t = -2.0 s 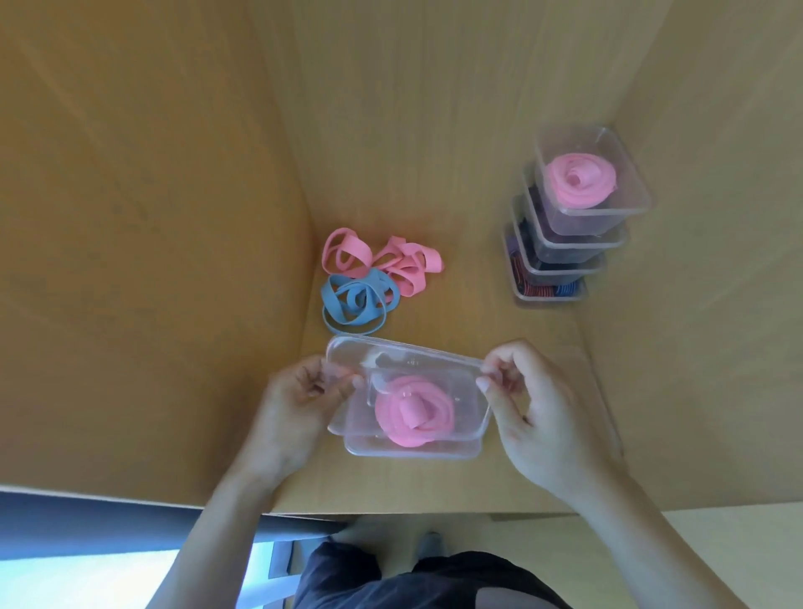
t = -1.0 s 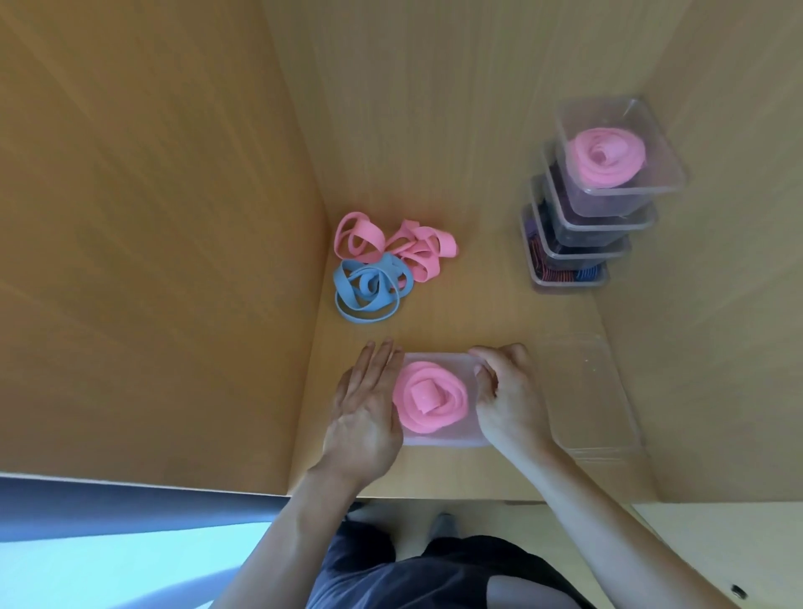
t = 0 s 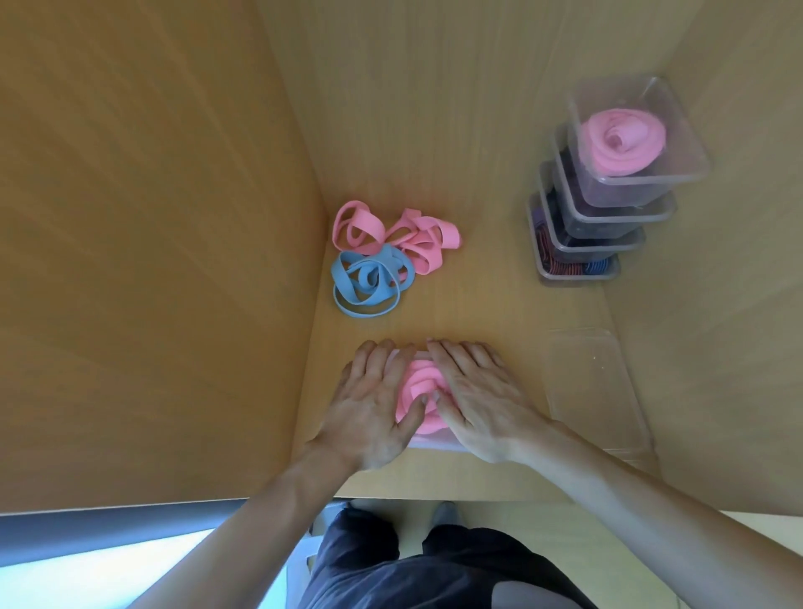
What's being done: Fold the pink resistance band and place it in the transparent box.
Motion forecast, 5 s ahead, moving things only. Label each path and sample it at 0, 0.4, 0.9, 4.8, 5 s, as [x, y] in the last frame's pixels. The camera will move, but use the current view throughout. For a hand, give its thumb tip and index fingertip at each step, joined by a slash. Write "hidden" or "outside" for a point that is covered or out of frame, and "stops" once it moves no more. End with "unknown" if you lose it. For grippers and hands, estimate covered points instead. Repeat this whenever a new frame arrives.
clear plastic lid: [425, 397] [425, 396] [421, 393] [522, 178] [654, 70]
clear box with coiled pink bands: [425, 403] [425, 403] [422, 399] [534, 199] [651, 95]
left hand: [423, 394]/[407, 347] [424, 389]/[411, 345] [385, 363]/[399, 335] [406, 276]/[409, 246] [412, 301]/[420, 271]
right hand: [436, 387]/[433, 341] [433, 389]/[431, 338] [408, 432]/[403, 353] [540, 238]/[573, 161] [603, 168]/[655, 84]

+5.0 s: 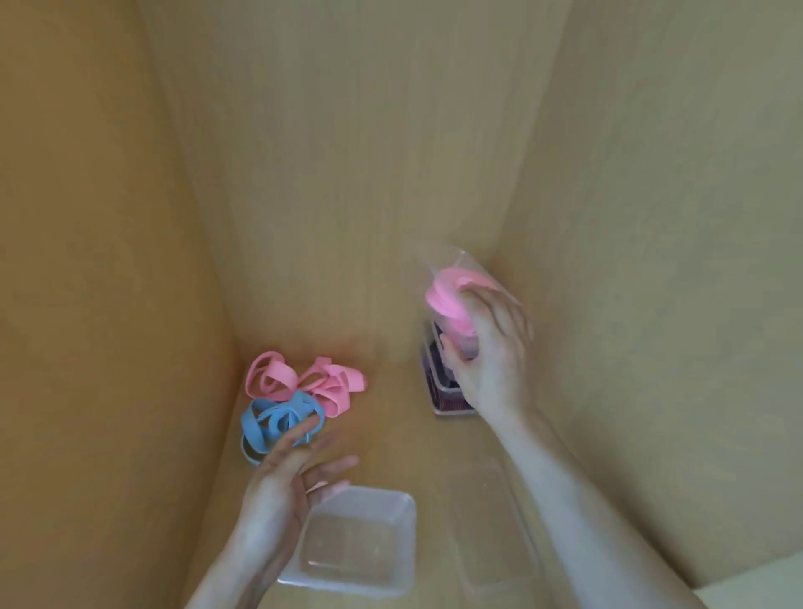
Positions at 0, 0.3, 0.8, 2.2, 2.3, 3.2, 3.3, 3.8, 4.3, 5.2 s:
pink resistance band: [338, 377] [338, 377] [338, 377] [336, 361] [335, 347] [406, 347] [417, 351] [449, 345] [375, 261] [337, 365]
pink resistance band: [327, 396] [327, 396] [327, 396] [327, 396] [327, 396] [327, 396] [327, 387] [316, 366] [342, 392] [297, 349]
left hand: [314, 445]/[322, 417] [306, 466]/[319, 442] [308, 482]/[322, 458] [239, 502]/[258, 493] [249, 493]/[265, 486] [306, 374]/[314, 384] [309, 361]/[305, 382] [315, 365]/[311, 361] [320, 374]/[345, 385] [280, 299]/[294, 311]
right hand: [447, 338]/[463, 293] [453, 311]/[463, 279] [440, 322]/[456, 281] [349, 365]/[353, 374] [357, 347]/[360, 352] [407, 350]/[407, 355] [411, 358]/[415, 361] [454, 364]/[451, 360] [387, 284]/[384, 276] [392, 424]/[383, 430]

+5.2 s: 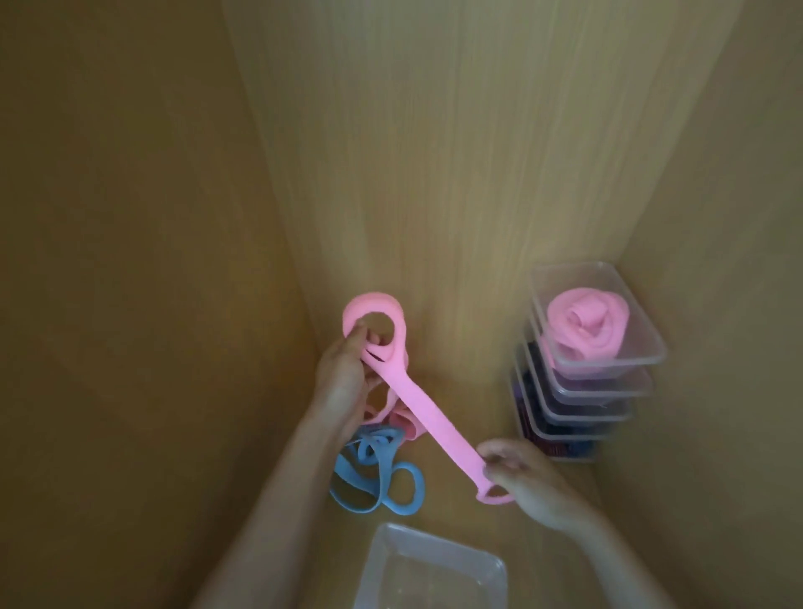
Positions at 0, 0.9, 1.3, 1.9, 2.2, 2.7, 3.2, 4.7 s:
pink resistance band: [424, 404] [383, 433] [411, 425] [453, 368] [460, 360] [492, 313] [498, 291] [528, 204]
pink resistance band: [381, 383] [370, 395] [397, 396] [448, 361] [450, 357] [485, 313] [497, 290] [545, 203]
pink resistance band: [406, 422] [431, 382] [452, 373] [468, 381] [480, 379] [518, 323] [526, 291] [571, 176]
left hand: [365, 327]/[379, 343] [361, 373]/[384, 370] [403, 343]/[417, 335] [454, 266]/[470, 252] [460, 255]/[483, 247] [485, 192]/[520, 172] [498, 148]/[532, 135] [544, 193]/[554, 187]
right hand: [484, 473]/[473, 480] [442, 366]/[437, 369] [486, 302]/[467, 302] [501, 279]/[488, 288] [498, 284]/[513, 282] [557, 196]/[570, 180] [567, 162]/[582, 133] outside

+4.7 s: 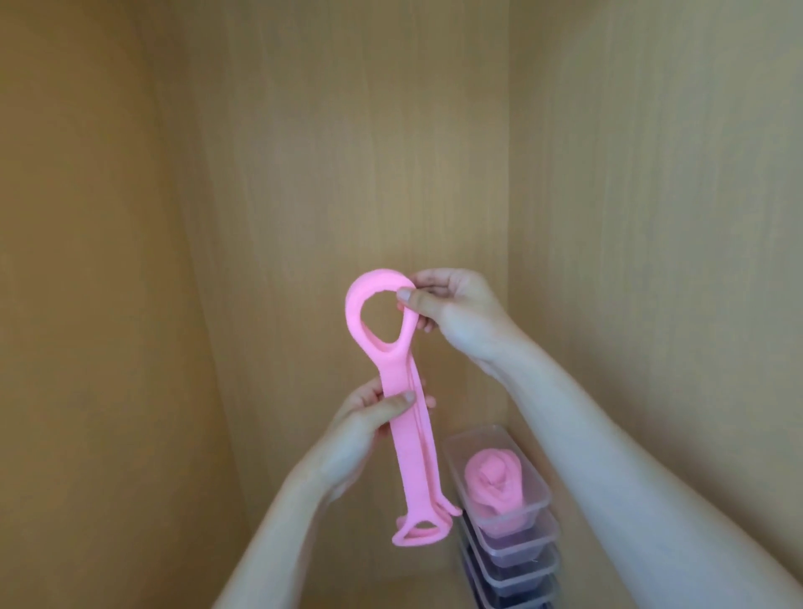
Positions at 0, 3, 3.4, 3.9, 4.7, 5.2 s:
pink resistance band: [404, 404] [399, 532] [406, 540] [413, 588] outside outside
left hand: [411, 397]/[422, 388] [389, 487]/[397, 482] [408, 522]/[397, 503] [403, 581]/[404, 536] outside/[424, 553] [410, 604]/[413, 552]
right hand: [399, 295]/[395, 295] [406, 524]/[398, 492] [441, 562]/[422, 539] [459, 599]/[447, 604] outside outside/[421, 604]

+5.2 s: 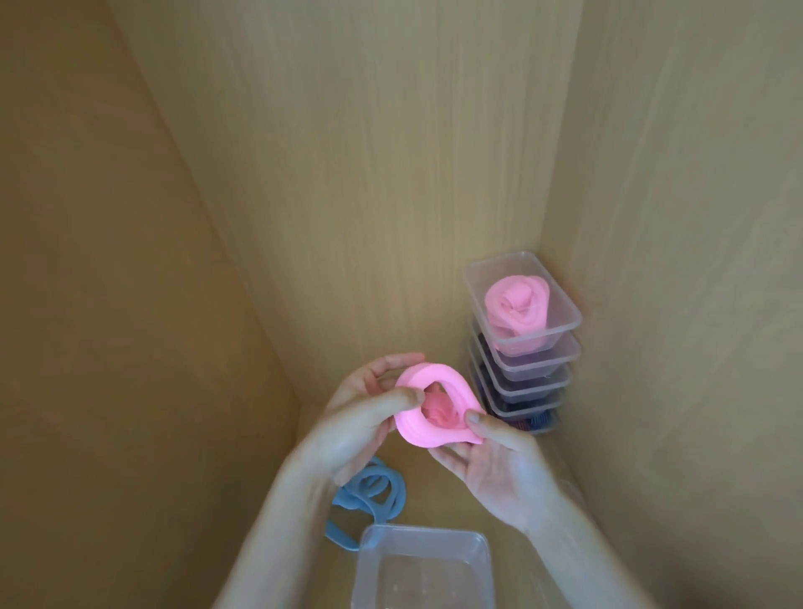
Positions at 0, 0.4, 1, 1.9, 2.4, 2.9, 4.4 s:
pink resistance band: [438, 406] [435, 400] [440, 415] [443, 445] [440, 448] [440, 464] [407, 568]
left hand: [422, 401]/[426, 361] [416, 387]/[413, 359] [417, 401]/[413, 398] [428, 459]/[428, 435] [431, 464]/[434, 441] [434, 479]/[431, 462] [389, 587]/[396, 551]
right hand: [459, 420]/[433, 401] [466, 420]/[442, 402] [451, 429]/[425, 405] [451, 462]/[437, 430] [446, 471]/[431, 434] [440, 486]/[435, 444] [428, 566]/[427, 529]

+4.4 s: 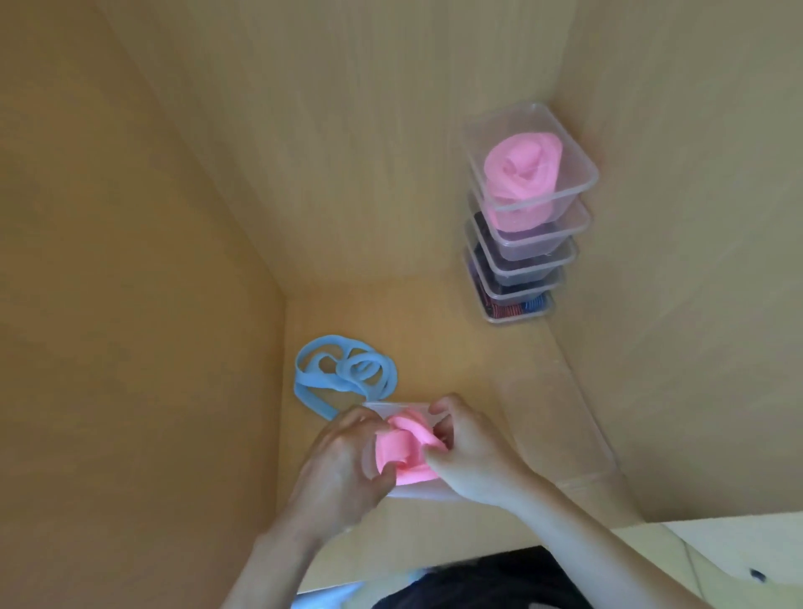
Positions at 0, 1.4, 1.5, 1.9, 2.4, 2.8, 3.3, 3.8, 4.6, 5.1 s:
clear plastic lid: [555, 424] [555, 424] [555, 424] [552, 417] [506, 429] [345, 453] [379, 441] [395, 448] [404, 440] [394, 435]
left hand: [393, 466]/[398, 435] [401, 469]/[400, 442] [401, 468]/[403, 442] [415, 479]/[405, 419] [390, 463]/[378, 404] [362, 429]/[372, 400] [365, 448]/[360, 414] [359, 455]/[371, 396] [407, 447]/[390, 398] [409, 445]/[392, 407]
right hand: [430, 446]/[427, 415] [503, 434]/[513, 431] [519, 451]/[545, 448] [524, 450]/[544, 456] [554, 447]/[558, 446] [503, 437]/[498, 443] [468, 419]/[473, 403] [461, 428]/[455, 404] [475, 423]/[454, 400] [426, 438]/[420, 390]

